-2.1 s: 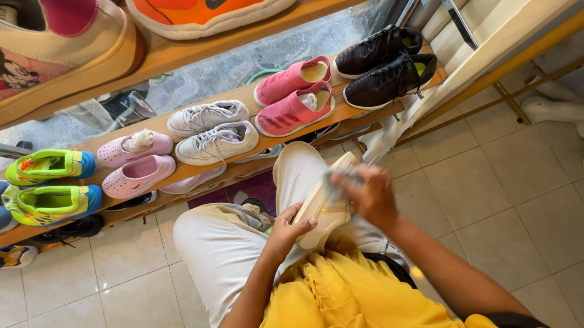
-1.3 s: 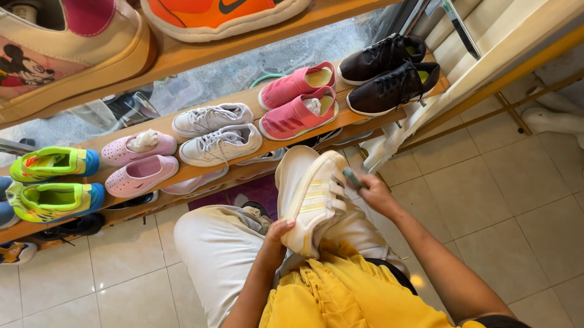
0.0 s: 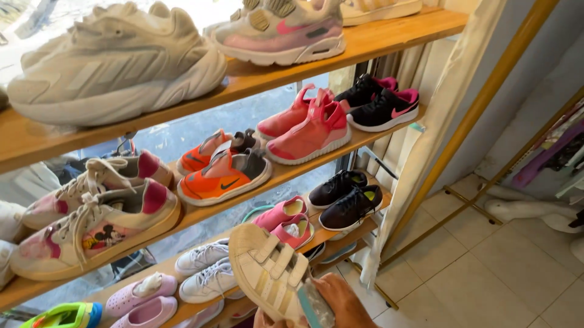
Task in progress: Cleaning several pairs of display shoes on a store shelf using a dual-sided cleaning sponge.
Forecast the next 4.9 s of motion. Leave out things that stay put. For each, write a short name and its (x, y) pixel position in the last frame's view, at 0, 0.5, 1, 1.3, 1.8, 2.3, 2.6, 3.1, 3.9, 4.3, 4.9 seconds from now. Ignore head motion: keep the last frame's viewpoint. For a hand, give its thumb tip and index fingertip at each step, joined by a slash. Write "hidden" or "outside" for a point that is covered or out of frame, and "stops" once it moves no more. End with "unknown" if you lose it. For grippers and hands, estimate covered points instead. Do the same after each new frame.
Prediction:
teal dual-sided cleaning sponge: (314, 305) (396, 216) (479, 26) (454, 1) outside outside outside outside (276, 289) (270, 276) (265, 267)
white three-strap sneaker: (269, 276) (324, 192) (410, 22) (411, 21) (407, 13) (384, 18) (385, 21) (390, 18) (352, 44) hidden hidden
white three-strap sneaker: (379, 10) (379, 10) (379, 10) (379, 10) (379, 10) outside outside outside (234, 293) (224, 311) (236, 307)
right hand: (318, 317)/(318, 281) (372, 226)/(374, 209) (452, 40)/(466, 21) (441, 25)/(440, 5) outside (370, 9)/outside outside outside (262, 319)/(261, 292) (272, 303)/(262, 277) (270, 277)/(257, 261)

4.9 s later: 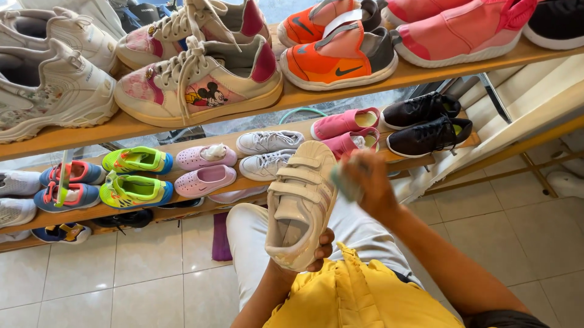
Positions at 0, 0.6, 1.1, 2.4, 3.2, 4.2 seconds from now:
teal dual-sided cleaning sponge: (347, 181) (354, 156) (338, 181) (332, 154) (294, 248) (327, 153)
white three-strap sneaker: (301, 205) (314, 220) (318, 227) (323, 205) (276, 195) (294, 213)
left hand: (282, 216)/(320, 221) (282, 225)/(319, 234) (283, 233)/(320, 226) (323, 226)/(306, 194) (262, 208)/(292, 200) (279, 220)/(315, 231)
right hand: (345, 191)/(345, 173) (369, 168)/(358, 138) (350, 174)/(339, 151) (344, 167)/(329, 146) (307, 234)/(287, 229) (346, 170)/(334, 142)

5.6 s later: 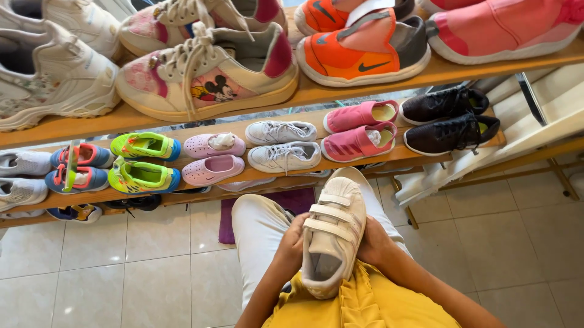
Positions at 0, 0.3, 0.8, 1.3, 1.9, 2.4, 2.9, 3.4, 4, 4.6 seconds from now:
teal dual-sided cleaning sponge: hidden (367, 191) (343, 196) (315, 205) (308, 228) (305, 255) (333, 165) (336, 165) (330, 230) (342, 165)
white three-strap sneaker: (332, 235) (332, 228) (312, 214) (310, 226) (305, 218) (305, 220) (310, 230) (312, 222) (310, 222) (315, 230)
left hand: (313, 227)/(321, 217) (319, 238)/(302, 205) (290, 219)/(318, 208) (282, 225)/(316, 216) (279, 223)/(311, 215) (278, 221)/(308, 212) (286, 227)/(314, 221) (294, 227)/(310, 212) (293, 226)/(313, 219) (298, 236)/(305, 209)
right hand: (351, 209)/(333, 207) (359, 208)/(345, 201) (348, 212)/(347, 188) (329, 212)/(310, 205) (330, 228)/(312, 218) (319, 228)/(307, 222) (341, 186)/(328, 173) (351, 178)/(339, 159) (340, 212)/(337, 196) (355, 182)/(346, 158)

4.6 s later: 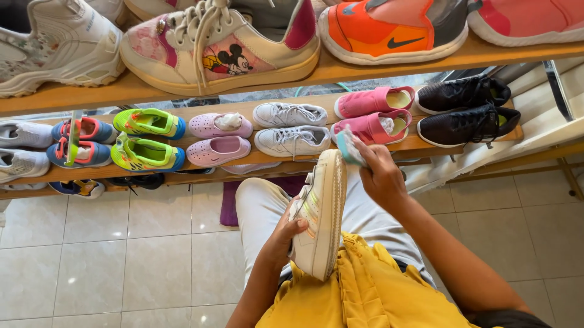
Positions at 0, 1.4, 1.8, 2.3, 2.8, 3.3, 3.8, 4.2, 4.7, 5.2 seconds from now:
teal dual-sided cleaning sponge: (349, 148) (328, 226) (359, 160) (380, 193) (409, 213) (409, 258) (555, 188) outside outside outside
white three-strap sneaker: (319, 214) (309, 190) (318, 201) (335, 178) (344, 205) (389, 174) (576, 91) hidden outside outside
left hand: (302, 219)/(309, 193) (287, 196)/(310, 186) (294, 206)/(305, 198) unknown
right hand: (363, 165)/(355, 141) (336, 212)/(328, 201) (372, 170)/(363, 139) (369, 218)/(365, 178) (408, 220)/(393, 208) (429, 246)/(440, 224) (568, 158)/outside unknown

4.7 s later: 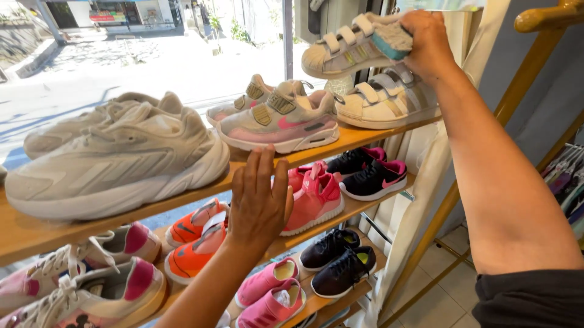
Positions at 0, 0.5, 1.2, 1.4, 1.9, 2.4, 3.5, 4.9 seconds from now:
teal dual-sided cleaning sponge: (392, 40) (393, 55) (339, 86) (334, 105) (370, 316) outside outside outside
white three-strap sneaker: (358, 47) (358, 77) (395, 67) (395, 67) (395, 67) hidden hidden hidden
grey and pink Nike sneaker: (279, 121) (279, 121) (280, 124) (280, 121) (273, 251) outside outside outside
left hand: (289, 189)/(281, 159) (293, 187)/(280, 160) (288, 187)/(279, 160) (282, 188)/(276, 159) outside/(239, 267) outside outside outside
right hand: (393, 56)/(397, 36) (398, 72)/(397, 64) (347, 90)/(336, 68) (343, 126)/(325, 98) (341, 286)/(340, 258) outside outside outside

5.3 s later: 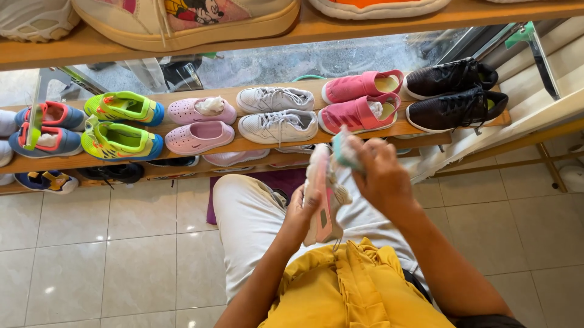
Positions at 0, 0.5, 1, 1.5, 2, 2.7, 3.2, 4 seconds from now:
teal dual-sided cleaning sponge: (347, 150) (328, 230) (368, 165) (362, 174) (339, 196) (314, 202) (337, 189) (337, 156)
grey and pink Nike sneaker: (323, 196) (305, 188) (315, 200) (320, 208) (321, 210) (324, 211) (319, 202) (324, 206)
left hand: (316, 194)/(317, 185) (275, 175)/(311, 171) (288, 183)/(334, 202) (294, 187)/(331, 195) (298, 191)/(326, 198) (309, 197)/(323, 205) (299, 190)/(319, 199) (306, 193)/(318, 197)
right hand: (353, 171)/(348, 144) (332, 229)/(314, 222) (363, 182)/(357, 166) (375, 181)/(360, 164) (360, 185)/(338, 171) (335, 190)/(315, 173) (352, 193)/(331, 178) (342, 171)/(329, 148)

